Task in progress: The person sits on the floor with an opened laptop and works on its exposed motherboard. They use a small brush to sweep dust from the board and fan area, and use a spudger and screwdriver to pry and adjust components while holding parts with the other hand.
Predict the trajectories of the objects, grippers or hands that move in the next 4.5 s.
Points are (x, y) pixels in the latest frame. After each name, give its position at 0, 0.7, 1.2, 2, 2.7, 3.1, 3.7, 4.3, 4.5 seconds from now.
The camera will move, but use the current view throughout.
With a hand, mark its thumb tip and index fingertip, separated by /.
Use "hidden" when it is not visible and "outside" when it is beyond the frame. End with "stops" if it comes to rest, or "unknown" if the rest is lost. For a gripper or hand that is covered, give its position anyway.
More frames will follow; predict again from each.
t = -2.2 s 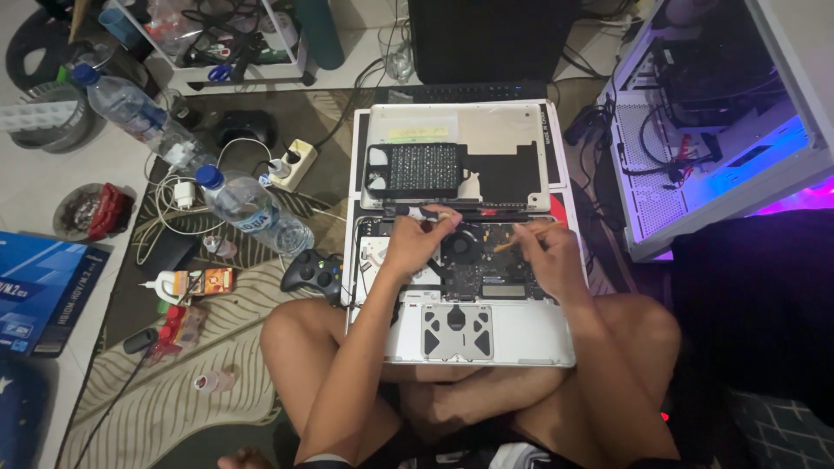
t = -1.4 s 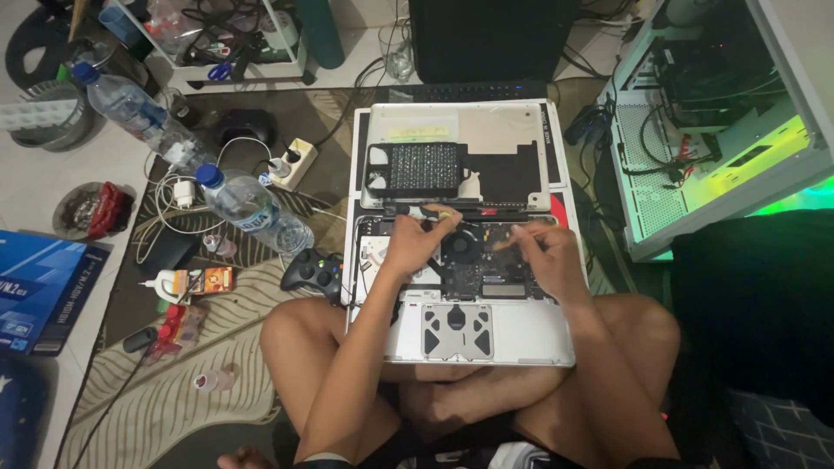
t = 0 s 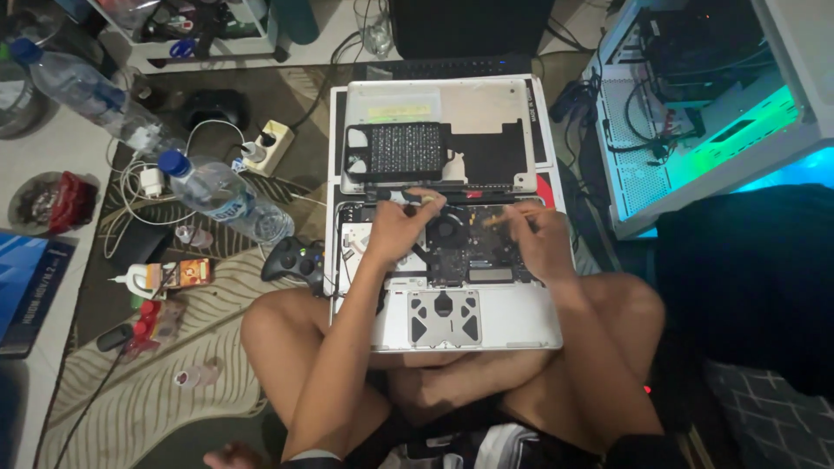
black and silver screwdriver: (403, 198) (402, 202) (404, 202) (390, 203) (384, 208) (382, 207) (387, 211) stops

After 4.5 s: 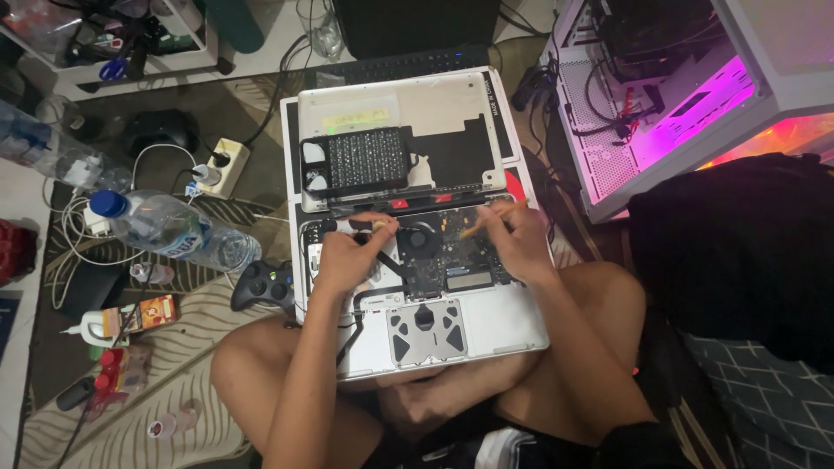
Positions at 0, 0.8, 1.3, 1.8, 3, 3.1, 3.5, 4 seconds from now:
small orange-handled brush: (491, 219) (495, 217) (496, 216) (496, 219) (542, 221) (548, 227) (555, 232) (554, 223)
right hand: (483, 210)/(479, 231) (486, 206)/(480, 226) (486, 205)/(483, 227) (486, 209)/(483, 229) (539, 210)/(535, 236) (529, 220)/(532, 247) (541, 213)/(542, 241) (547, 212)/(544, 239)

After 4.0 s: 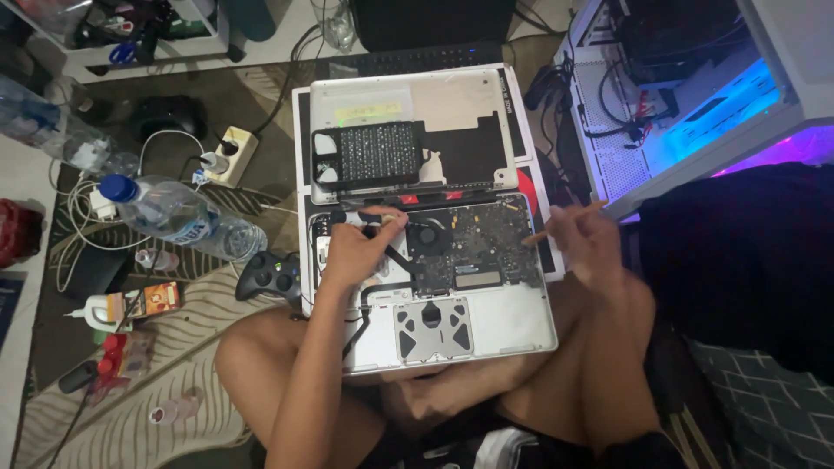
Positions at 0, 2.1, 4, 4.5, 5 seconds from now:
small orange-handled brush: (563, 223) (499, 224) stops
left hand: (403, 227)/(402, 222) (415, 218)/(417, 213) (406, 215)/(409, 210) (407, 219)/(407, 217) (400, 217)/(402, 214)

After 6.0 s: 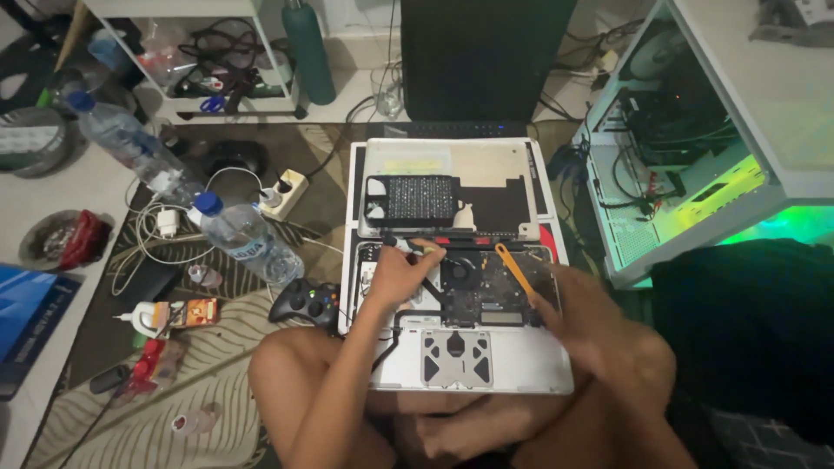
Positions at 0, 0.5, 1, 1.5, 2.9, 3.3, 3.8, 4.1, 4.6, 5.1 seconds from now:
small orange-handled brush: (519, 276) (520, 267) (555, 247) (563, 268) (554, 278) (543, 276) (539, 269) (538, 267) (544, 267) (543, 260)
right hand: (540, 304)/(553, 276) (529, 281)/(531, 285) (535, 262)/(548, 260) (542, 274)/(536, 274) (538, 277)/(535, 284) (525, 276)/(526, 278) (521, 272)/(524, 289) (519, 269)/(520, 284) (526, 266)/(525, 277) (527, 261)/(527, 272)

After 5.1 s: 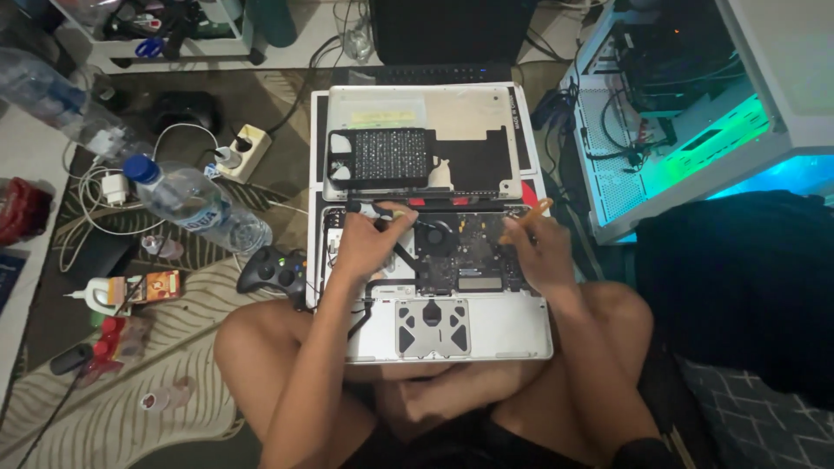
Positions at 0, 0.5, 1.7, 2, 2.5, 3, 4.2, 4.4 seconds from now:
small orange-handled brush: (525, 220) (541, 221) (547, 207) (550, 212) (542, 212) (525, 209) (543, 209) (542, 205)
right hand: (509, 222)/(509, 233) (520, 222)/(517, 237) (527, 205)/(526, 226) (526, 210)/(528, 232) (516, 217)/(522, 234) (500, 224)/(509, 223) (511, 212)/(517, 221) (512, 211)/(522, 222)

